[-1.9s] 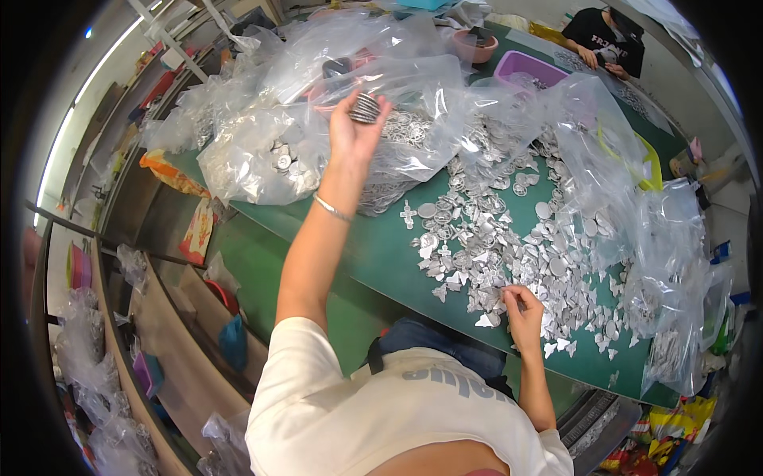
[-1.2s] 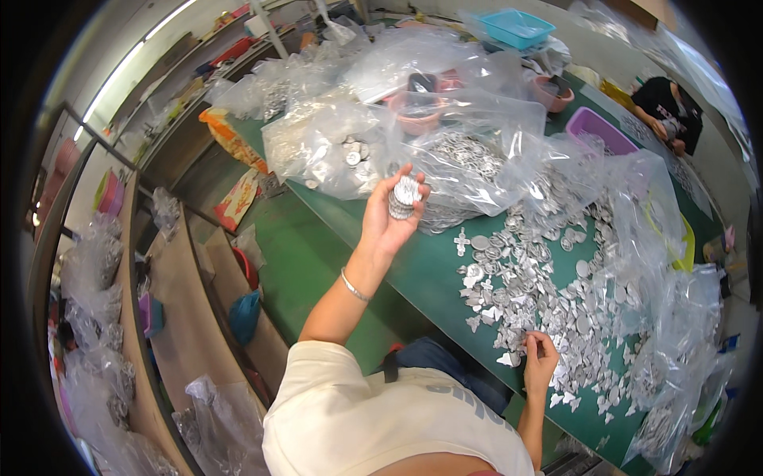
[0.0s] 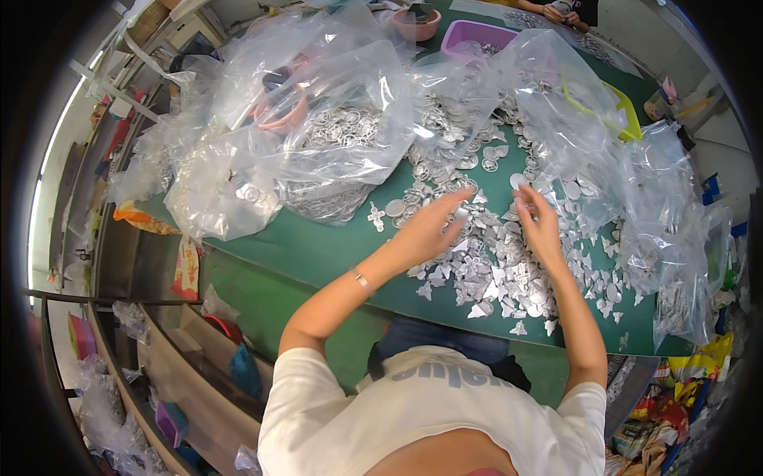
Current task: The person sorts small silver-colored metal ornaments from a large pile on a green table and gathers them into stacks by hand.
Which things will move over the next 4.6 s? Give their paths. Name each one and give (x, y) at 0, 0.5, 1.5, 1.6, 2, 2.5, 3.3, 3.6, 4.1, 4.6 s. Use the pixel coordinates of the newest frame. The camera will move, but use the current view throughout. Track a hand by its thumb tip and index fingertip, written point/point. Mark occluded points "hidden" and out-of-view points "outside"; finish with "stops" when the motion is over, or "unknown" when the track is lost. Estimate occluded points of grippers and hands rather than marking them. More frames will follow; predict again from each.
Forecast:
bunch of mixed silver ornaments: hidden (465, 116) (483, 133) (481, 127) (480, 136) (482, 141) (486, 174) (488, 216) (471, 214) (475, 241)
small clear bag of ornaments: (451, 107) (421, 74) (445, 107) (444, 101) (444, 96) (444, 96) (457, 108) stops
large clear bag of ornaments: (546, 86) (525, 78) (534, 81) (533, 80) (533, 79) (535, 80) (541, 85) stops
left hand: (460, 219)/(474, 197) (436, 115)/(440, 95) (476, 172)/(487, 152) (469, 161)/(474, 138) (470, 127)/(464, 113) (469, 137)/(468, 121) (474, 178)/(486, 160) (469, 218)/(484, 209) (461, 212)/(462, 188) (452, 259)/(469, 246)
right hand: (519, 205)/(521, 187) (501, 122)/(505, 89) (473, 137)/(489, 113) (475, 139)/(490, 114) (472, 137)/(487, 117) (485, 139)/(497, 120) (479, 176)/(483, 161) (482, 230)/(487, 204) (471, 231)/(472, 197) (488, 261)/(483, 235)

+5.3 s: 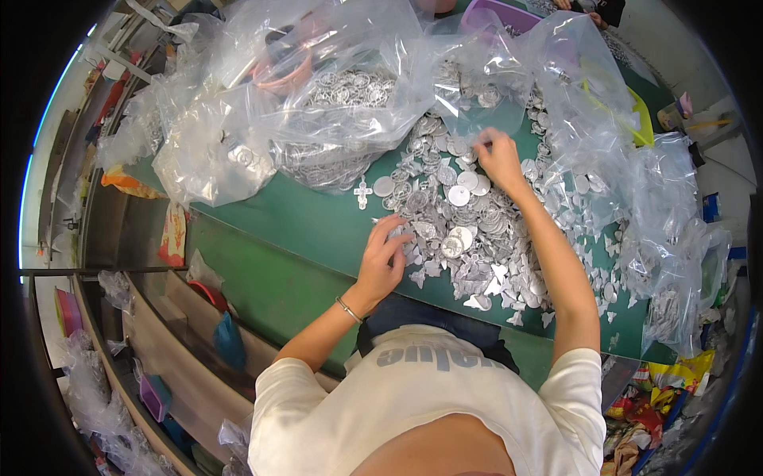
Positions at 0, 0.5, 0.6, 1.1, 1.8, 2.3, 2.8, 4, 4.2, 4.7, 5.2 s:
handful of small silver charms: hidden hidden (510, 143) (546, 268) (548, 243) (514, 289) (526, 254) (504, 281) (516, 278) (528, 289) (533, 295)
left hand: (400, 248)/(411, 236) (392, 244)/(397, 230) (393, 244)/(397, 231) (437, 232)/(438, 212) (430, 214)/(429, 208) (499, 289)/(506, 265) (444, 236)/(449, 220) (490, 278)/(492, 264) (459, 247)/(457, 228) (459, 248)/(458, 234) (429, 230)/(431, 217)
right hand: (472, 148)/(476, 145) (470, 140)/(481, 134) (494, 141)/(509, 131) (548, 244)/(537, 248) (536, 235)/(542, 233) (529, 268)/(517, 271) (519, 251)/(528, 243) (505, 258)/(498, 255) (531, 255)/(524, 256) (541, 267)/(538, 261) (545, 271)/(544, 267)

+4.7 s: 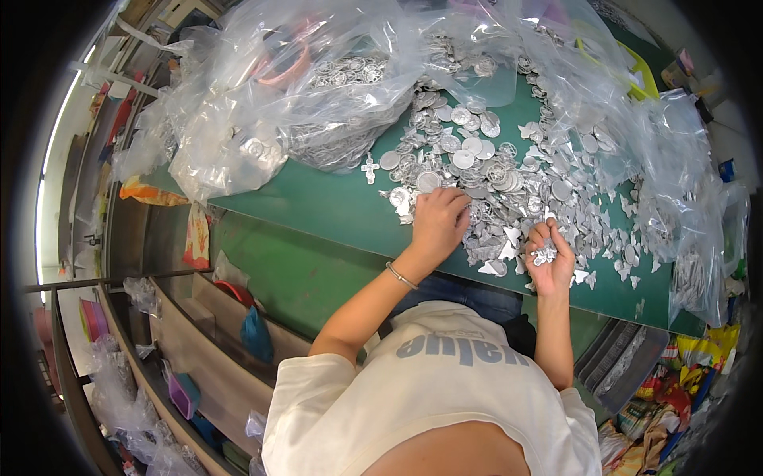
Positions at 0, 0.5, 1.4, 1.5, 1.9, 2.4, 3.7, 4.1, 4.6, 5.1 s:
handful of small silver charms: (544, 252) (550, 258) (551, 256) (544, 257) (511, 223) (513, 224) hidden hidden (544, 167) (561, 200)
handful of openwork silver ring ornaments: hidden hidden hidden hidden (473, 203) (477, 227) (444, 173) (443, 176) (442, 179) (463, 171)
left hand: (469, 216)/(467, 201) (436, 200)/(436, 185) (435, 152)/(433, 156) (440, 155)/(441, 159) (473, 186)/(473, 188) (483, 197)/(494, 204) (446, 144)/(455, 147) (471, 190)/(464, 168) (450, 156)/(454, 158) (516, 175)/(500, 157)
right hand: (554, 228)/(551, 223) (559, 233)/(558, 229) (562, 234)/(558, 229) (553, 232)/(546, 222) (510, 195)/(506, 199) (492, 217)/(496, 211) (495, 168)/(513, 169) (493, 152)/(510, 153) (543, 144)/(540, 144) (564, 170)/(557, 170)

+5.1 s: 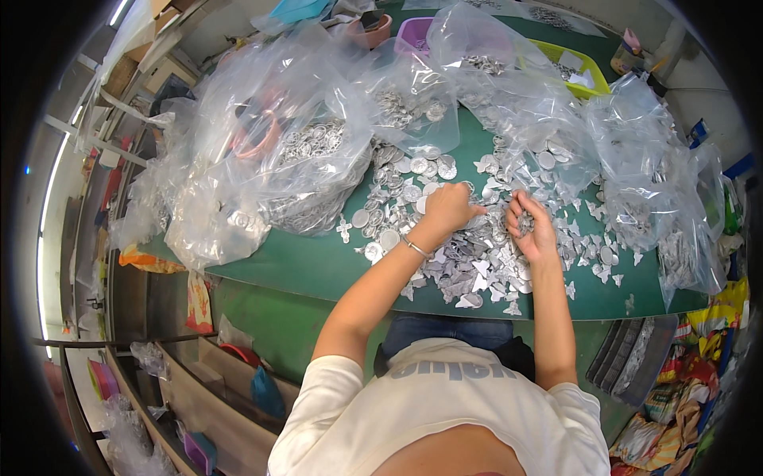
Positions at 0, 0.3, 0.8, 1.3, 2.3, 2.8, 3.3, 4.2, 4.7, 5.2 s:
handful of small silver charms: (525, 223) (526, 220) (514, 210) (511, 233) (512, 238) (492, 255) (552, 264) (569, 276) (514, 248) (506, 242)
handful of openwork silver ring ornaments: (428, 215) (440, 208) (427, 202) (427, 193) (417, 191) (462, 248) (459, 256) (454, 271) (441, 303) (443, 305)
left hand: (480, 209)/(464, 195) (463, 191)/(460, 194) (433, 179)/(437, 177) (429, 196)/(433, 180) (416, 197)/(416, 187) (475, 241)/(476, 231) (499, 235)/(508, 216) (450, 242)/(466, 251) (447, 279)/(455, 274) (450, 285)/(458, 271)
right hand: (523, 194)/(516, 195) (519, 196)/(513, 194) (498, 202)/(495, 200) (496, 229)/(493, 226) (500, 228)/(493, 227) (500, 233)/(491, 229) (571, 247)/(565, 244) (563, 260)/(563, 252) (509, 250)/(511, 244) (504, 246)/(508, 239)

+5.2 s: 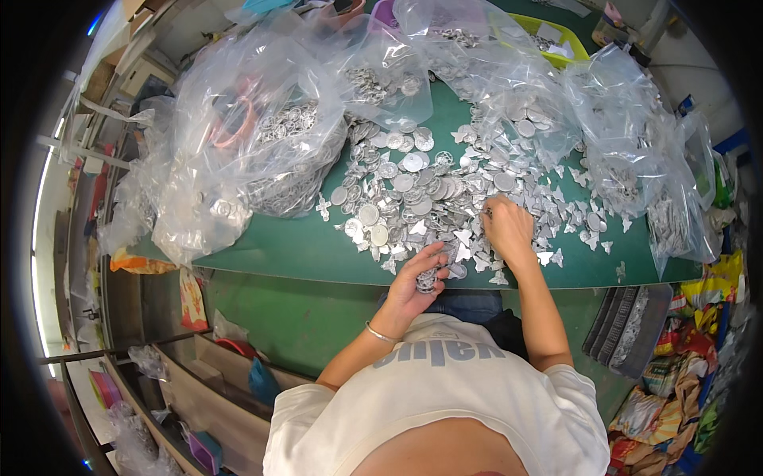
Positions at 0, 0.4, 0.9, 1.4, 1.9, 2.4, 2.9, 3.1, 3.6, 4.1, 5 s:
handful of small silver charms: (489, 212) (498, 226) (498, 240) (541, 242) (611, 252) (603, 257) (612, 272) (638, 242) (611, 172) (616, 175) hidden
handful of openwork silver ring ornaments: (427, 278) (438, 266) (444, 261) (437, 260) (431, 280) (433, 273) (434, 273) (433, 275) (432, 275) (437, 284) (444, 288)
left hand: (432, 258)/(440, 243) (447, 243)/(457, 245) (455, 234)/(463, 245) (456, 252)/(462, 248) (443, 252)/(450, 250) (432, 244)/(444, 247) (437, 246)/(448, 248) (438, 248)/(449, 250) (439, 248)/(449, 249) (448, 259)/(455, 257) (452, 267)/(459, 255)
right hand: (487, 216)/(491, 209) (483, 224)/(489, 221) (474, 240)/(472, 229) (521, 234)/(523, 234) (603, 243)/(610, 246) (626, 244)/(613, 232) (626, 252)/(624, 244) (648, 224)/(647, 214) (605, 159)/(609, 157) (620, 171)/(626, 158) (598, 246)/(602, 243)

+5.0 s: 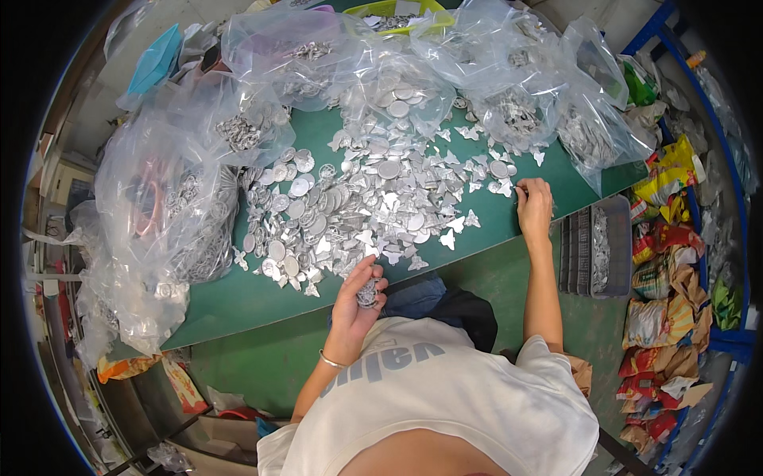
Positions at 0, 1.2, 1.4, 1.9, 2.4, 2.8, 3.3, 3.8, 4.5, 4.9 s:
handful of openwork silver ring ornaments: (367, 293) (374, 287) (369, 286) (365, 291) (345, 314) (322, 314) (299, 308) (289, 305) (256, 308) (137, 202)
left hand: (366, 271)/(370, 257) (393, 274)/(396, 263) (386, 274)/(391, 264) (379, 278)/(384, 270) (344, 288)/(352, 285) (311, 290)/(315, 286) (276, 296)/(288, 280) (258, 299)/(272, 271) (233, 292)/(243, 293) (146, 195)/(141, 189)
right hand: (517, 190)/(520, 186) (411, 257)/(410, 245) (406, 262)/(407, 247) (400, 266)/(396, 252) (397, 247)/(386, 248) (346, 254)/(345, 245) (356, 238)/(352, 236) (356, 247)/(344, 241) (356, 258)/(347, 264) (353, 271)/(346, 274)

